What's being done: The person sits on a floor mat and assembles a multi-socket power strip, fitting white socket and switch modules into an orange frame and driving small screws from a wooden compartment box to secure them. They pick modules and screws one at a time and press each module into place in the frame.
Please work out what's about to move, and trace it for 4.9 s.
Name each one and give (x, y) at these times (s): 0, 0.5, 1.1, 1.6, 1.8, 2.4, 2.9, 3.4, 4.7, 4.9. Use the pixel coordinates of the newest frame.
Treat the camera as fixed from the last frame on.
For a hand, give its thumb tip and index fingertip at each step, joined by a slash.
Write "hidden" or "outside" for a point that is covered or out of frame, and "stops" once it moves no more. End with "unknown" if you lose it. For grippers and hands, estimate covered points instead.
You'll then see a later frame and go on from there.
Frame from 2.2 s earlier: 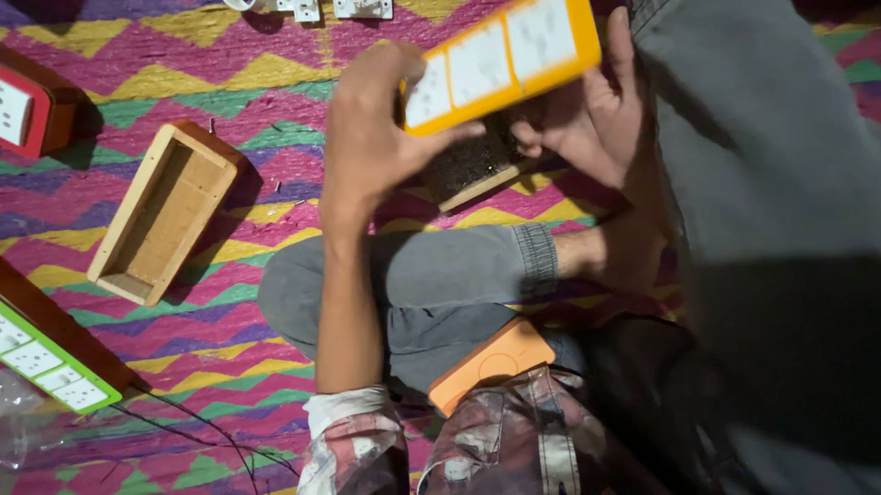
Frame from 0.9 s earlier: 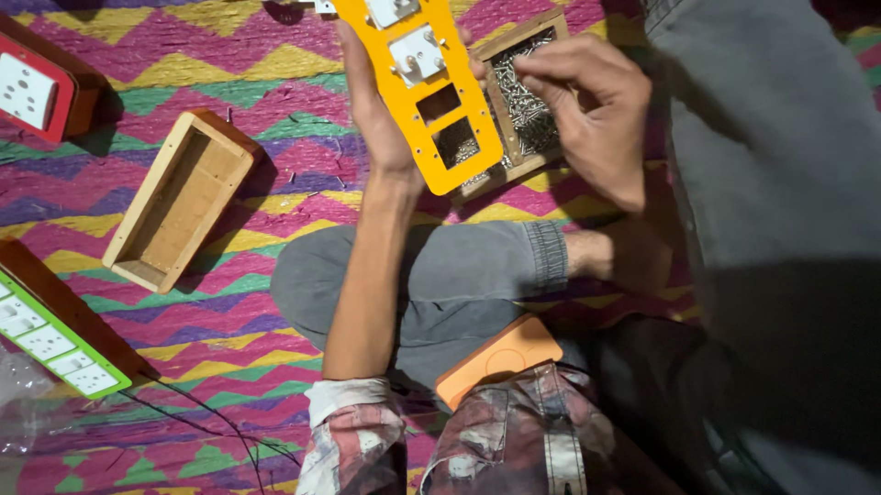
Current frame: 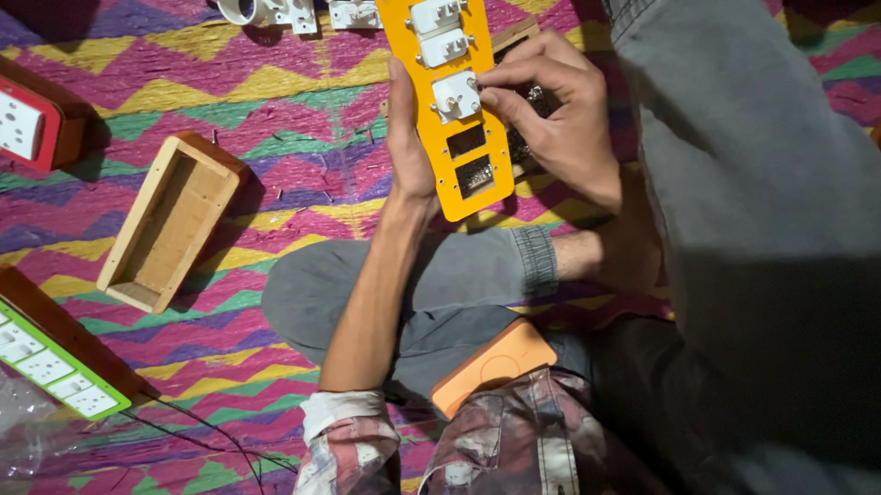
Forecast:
orange socket frame with white modules: (452, 83) (445, 81) (439, 81) (454, 83) (456, 84) (453, 84) (455, 85) (456, 85) (473, 89) (472, 92)
left hand: (386, 66)/(465, 50) (375, 65)/(459, 47) (367, 67)/(458, 48) (387, 71)/(465, 57) (394, 72)/(469, 61) (387, 72)/(463, 53) (390, 74)/(467, 57) (394, 73)/(470, 60) (424, 83)/(488, 83) (428, 82)/(487, 82)
right hand: (485, 96)/(488, 77) (483, 116)/(488, 85) (480, 121)/(488, 80) (488, 101)/(495, 76) (493, 98)/(499, 79) (493, 95)/(497, 77) (492, 99)/(499, 79) (493, 98)/(498, 82) (498, 108)/(504, 89) (498, 113)/(505, 94)

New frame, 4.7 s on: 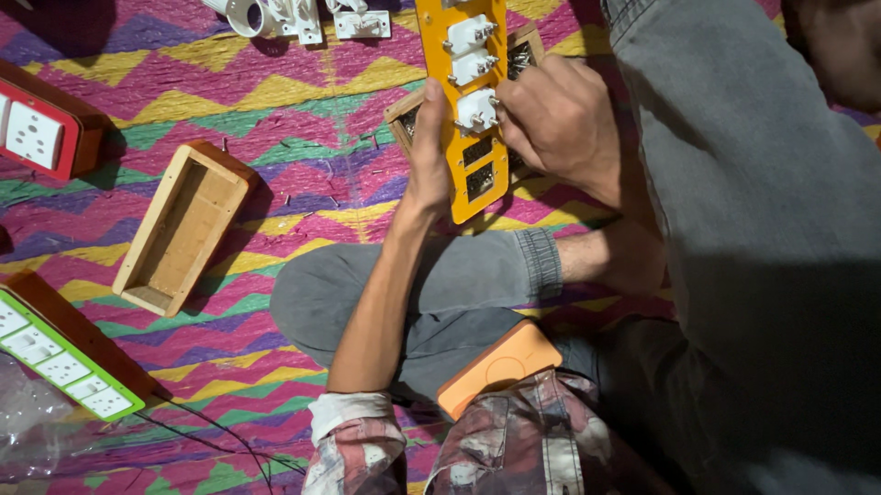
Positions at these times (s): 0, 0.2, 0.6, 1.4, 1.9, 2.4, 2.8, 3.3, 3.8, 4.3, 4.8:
orange socket frame with white modules: (475, 94) (473, 96) (447, 85) (440, 84) (440, 85) (441, 83) (441, 83) (436, 82) (407, 83) (425, 87) (328, 75)
left hand: (427, 88)/(490, 87) (431, 87)/(489, 86) (381, 75)/(474, 62) (369, 75)/(463, 56) (370, 77)/(463, 62) (370, 76)/(466, 61) (369, 76)/(461, 57) (377, 79)/(456, 56) (454, 88)/(383, 54) (448, 101)/(451, 88) (350, 78)/(355, 63)
right hand: (500, 111)/(505, 93) (500, 117)/(507, 97) (489, 135)/(492, 87) (481, 133)/(501, 94) (483, 131)/(500, 97) (484, 133)/(494, 88) (482, 134)/(494, 98) (491, 124)/(495, 84) (470, 184)/(460, 113) (551, 70)/(491, 71) unknown

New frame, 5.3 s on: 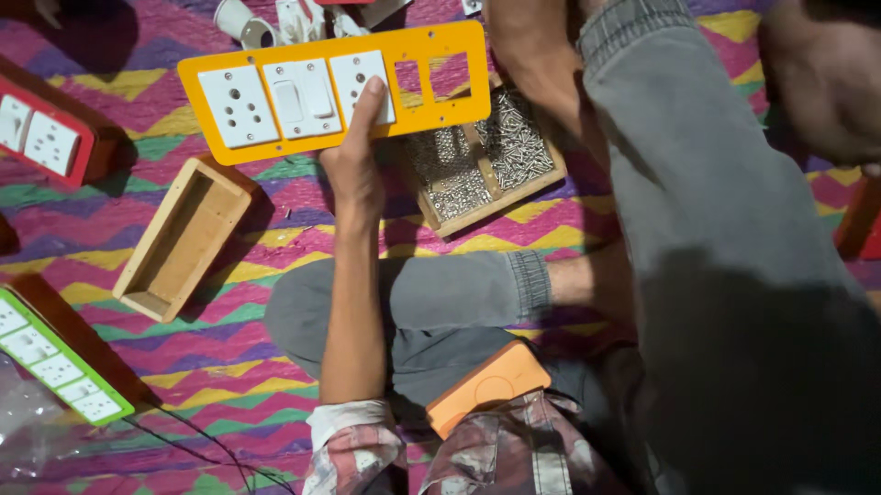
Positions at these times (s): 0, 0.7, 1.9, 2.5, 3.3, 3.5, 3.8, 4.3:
orange socket frame with white modules: (339, 91) (361, 84) (331, 88) (340, 87) (361, 99) (376, 100) (385, 100) (391, 104)
white switch module: hidden (426, 89) (408, 77) (417, 81) (441, 97) (451, 104) (457, 108) (461, 110)
small metal screw: hidden hidden hidden hidden (477, 125) (466, 95) stops
left hand: (373, 92)/(364, 77) (400, 93)/(393, 79) (403, 97)/(381, 74) (413, 105)/(395, 80) (434, 117)/(419, 98) (442, 121)/(427, 99) (450, 125)/(436, 102) (453, 127)/(445, 104)
right hand: outside (439, 77)/(433, 51) (506, 160)/(500, 135) (510, 151)/(512, 137) (493, 130)/(495, 123) (480, 98)/(487, 92) (471, 96)/(478, 86) (471, 98)/(486, 89)

